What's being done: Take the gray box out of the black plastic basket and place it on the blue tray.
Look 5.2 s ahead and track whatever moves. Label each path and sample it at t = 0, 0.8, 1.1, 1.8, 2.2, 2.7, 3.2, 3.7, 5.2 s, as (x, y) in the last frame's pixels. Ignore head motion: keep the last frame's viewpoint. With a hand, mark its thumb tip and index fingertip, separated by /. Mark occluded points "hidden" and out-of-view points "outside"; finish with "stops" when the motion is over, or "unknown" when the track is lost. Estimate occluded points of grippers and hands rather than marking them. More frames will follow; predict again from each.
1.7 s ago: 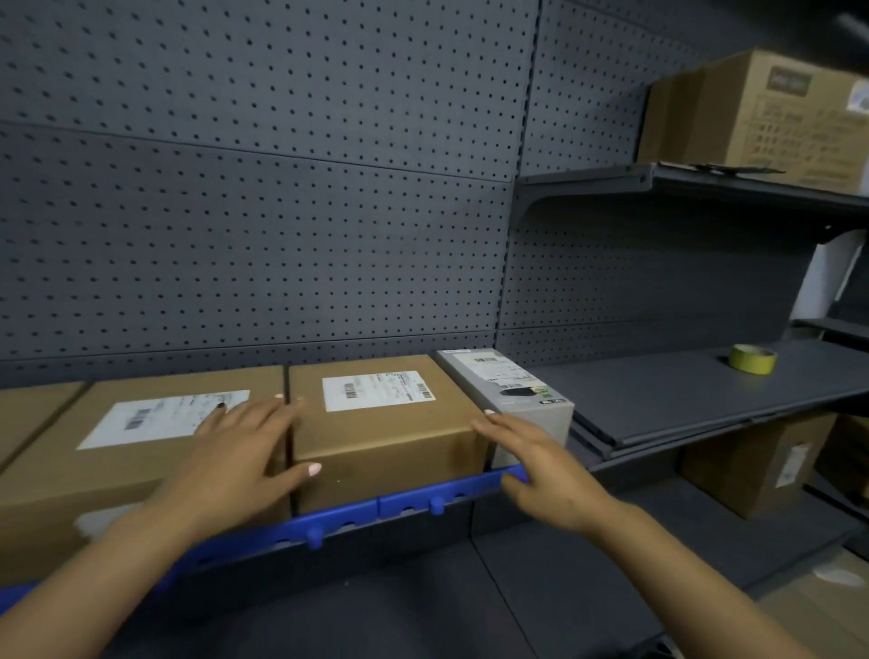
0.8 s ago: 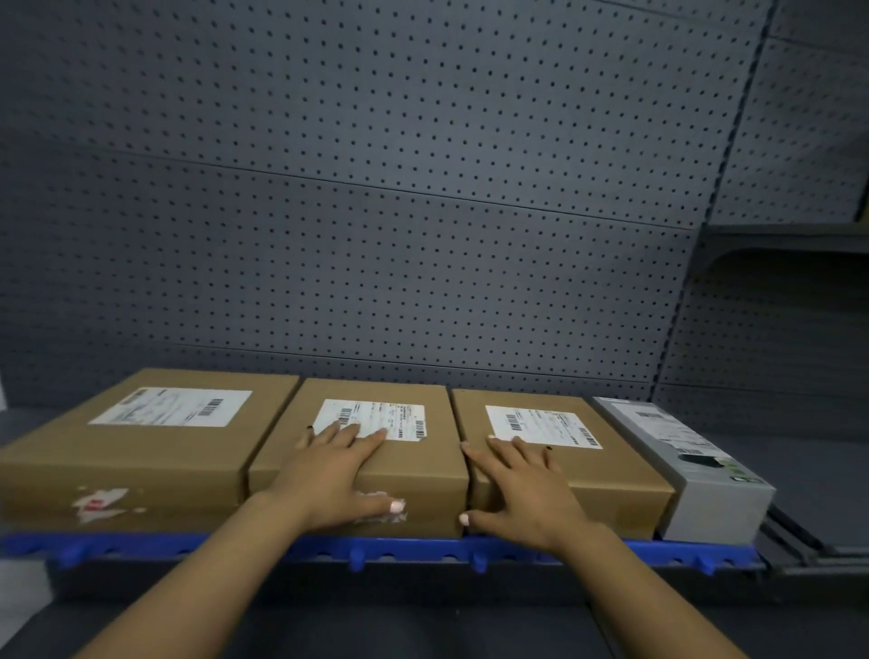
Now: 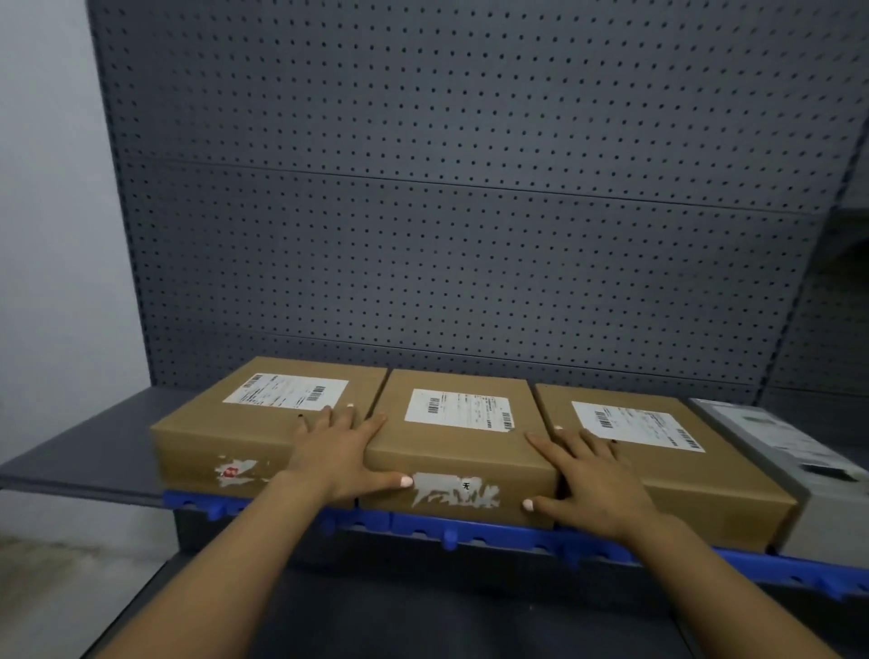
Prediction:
gray box with red sticker: hidden hidden hidden hidden hidden hidden outside (835, 399) (810, 422)
left hand: (410, 477)/(384, 407) outside outside unknown
right hand: (523, 497)/(530, 423) outside unknown

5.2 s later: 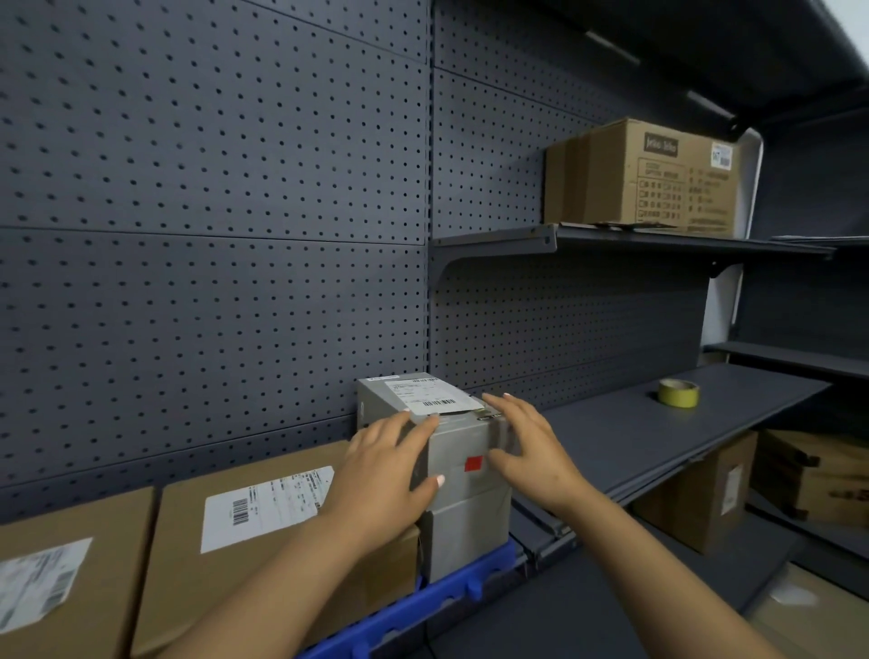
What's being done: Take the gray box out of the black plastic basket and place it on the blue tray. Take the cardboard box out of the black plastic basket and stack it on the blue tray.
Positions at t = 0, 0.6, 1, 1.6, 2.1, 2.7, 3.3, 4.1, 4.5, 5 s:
cardboard box with corner label: hidden hidden hidden hidden hidden hidden hidden hidden outside (126, 543)
left hand: (445, 464)/(438, 399) outside/(319, 589) unknown
right hand: (489, 452)/(482, 391) (410, 657)/(373, 561) outside unknown

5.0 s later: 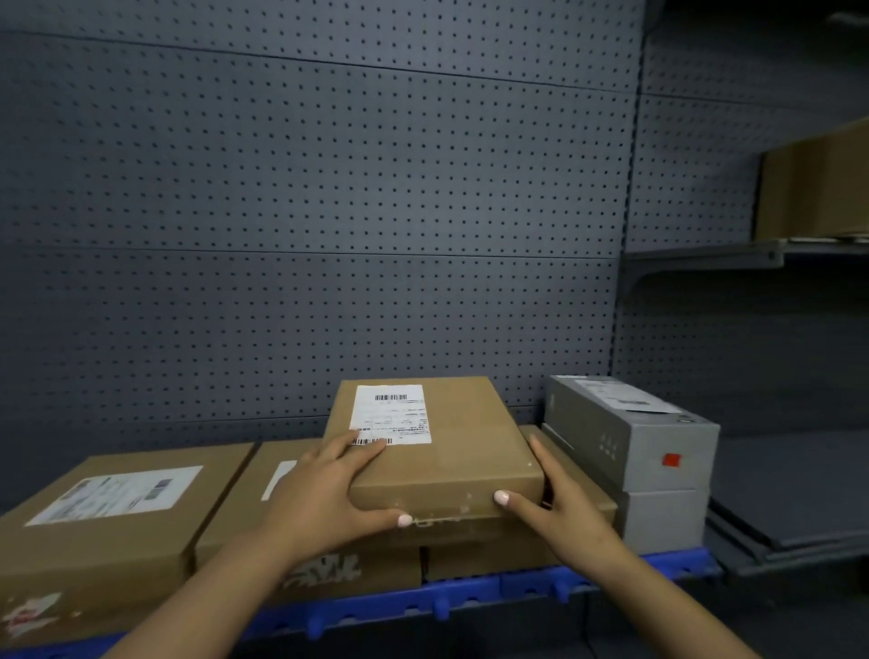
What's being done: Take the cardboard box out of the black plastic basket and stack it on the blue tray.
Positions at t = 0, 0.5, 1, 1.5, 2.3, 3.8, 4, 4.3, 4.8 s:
cardboard box with corner label: (432, 452) (446, 458) (502, 444) (511, 445) (509, 446) (500, 442) (518, 441) stops
left hand: (410, 517)/(384, 430) (430, 500)/(403, 425) (504, 477)/(469, 410) (521, 480)/(486, 416) (518, 476)/(483, 416) (478, 519)/(475, 431) (390, 572)/(384, 475) outside unknown
right hand: (494, 490)/(530, 428) (572, 426)/(579, 382) (613, 439)/(609, 402) (630, 426)/(610, 407) (612, 431)/(610, 407) (538, 498)/(536, 415) (462, 542)/(457, 451) outside/(166, 625) outside

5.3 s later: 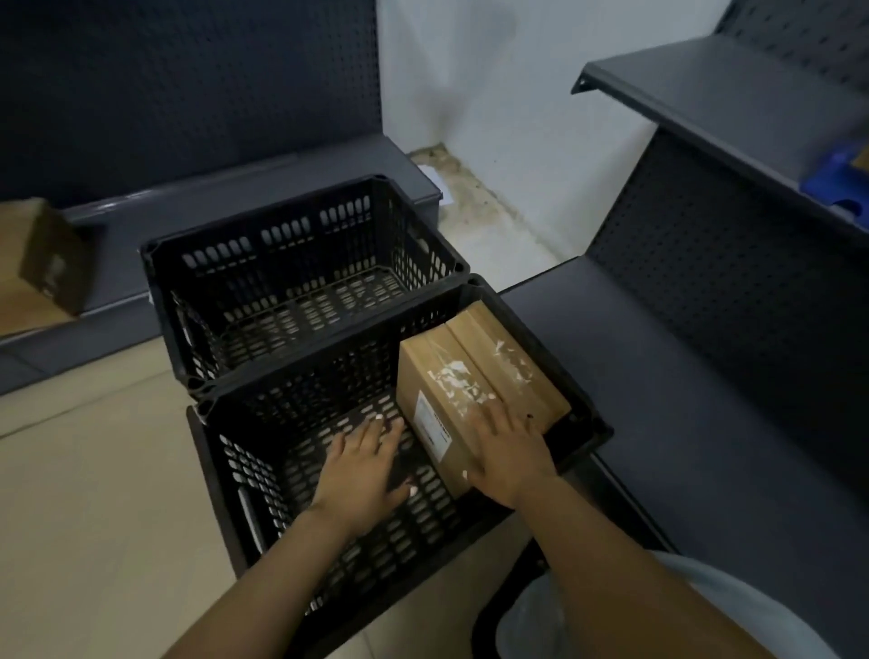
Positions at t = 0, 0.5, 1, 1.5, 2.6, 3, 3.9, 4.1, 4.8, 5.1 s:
cardboard box with white torn patch: (448, 405) (424, 391) (436, 400) (574, 346) hidden hidden hidden hidden hidden hidden
left hand: (418, 478)/(398, 409) (428, 486)/(408, 421) (447, 495)/(414, 410) (551, 507)/(495, 358) unknown
right hand: (462, 466)/(470, 397) (442, 465)/(448, 400) (457, 429)/(457, 372) (714, 446)/(748, 341) unknown

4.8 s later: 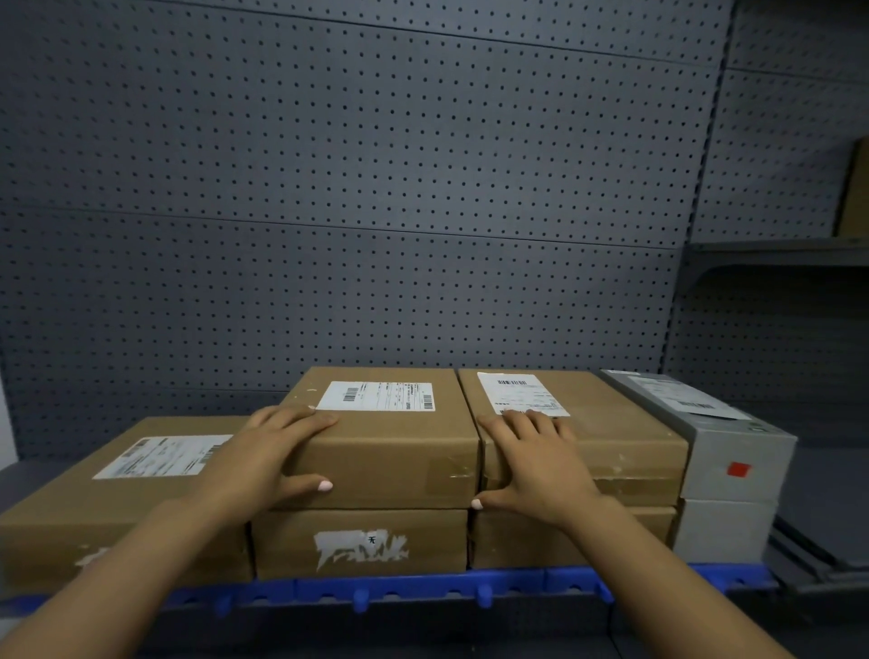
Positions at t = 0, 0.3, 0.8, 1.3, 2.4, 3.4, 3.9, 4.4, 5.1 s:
left hand: (335, 479)/(339, 407) (347, 478)/(341, 406) (518, 470)/(508, 387) (545, 482)/(539, 403) (429, 480)/(417, 401) (428, 485)/(410, 393) (431, 495)/(417, 401) (428, 489)/(415, 394) (408, 510)/(388, 404)
right hand: (469, 495)/(479, 405) (474, 494)/(480, 402) (631, 466)/(649, 385) (683, 488)/(676, 414) (488, 487)/(486, 408) (497, 507)/(504, 401) (508, 513)/(502, 411) (509, 518)/(503, 415) (519, 520)/(516, 416)

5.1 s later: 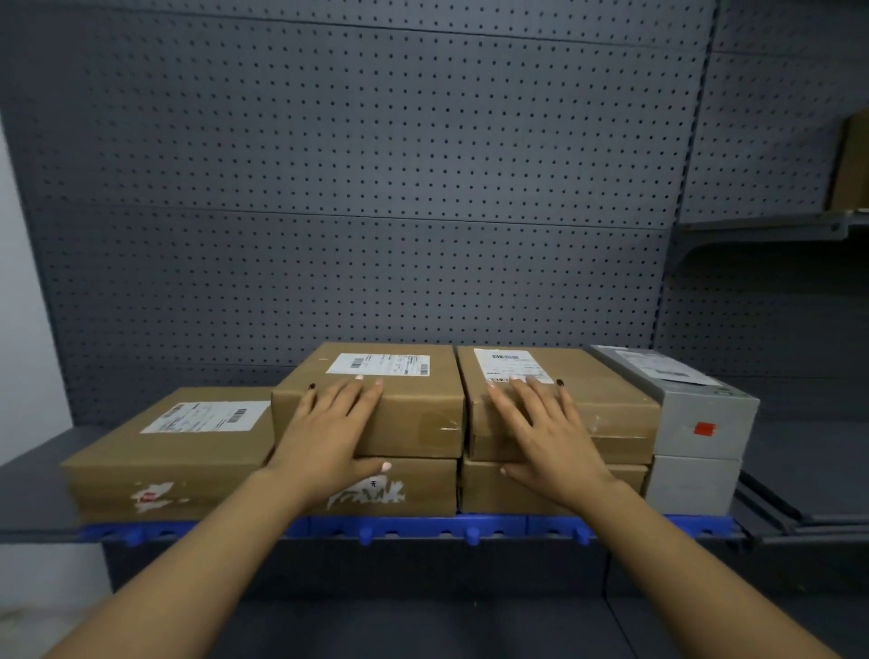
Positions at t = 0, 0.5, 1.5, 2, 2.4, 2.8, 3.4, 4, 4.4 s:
cardboard box with small white scuffs: hidden outside outside outside outside outside (38, 479) (153, 432) (154, 431)
left hand: (399, 454)/(382, 367) outside/(74, 596) outside outside outside outside outside (27, 513)/(21, 420) (48, 468)/(70, 401)
right hand: (498, 468)/(493, 377) (218, 598)/(216, 487) outside outside outside outside (17, 597)/(90, 452) (153, 479)/(207, 391) (231, 407)/(259, 359)

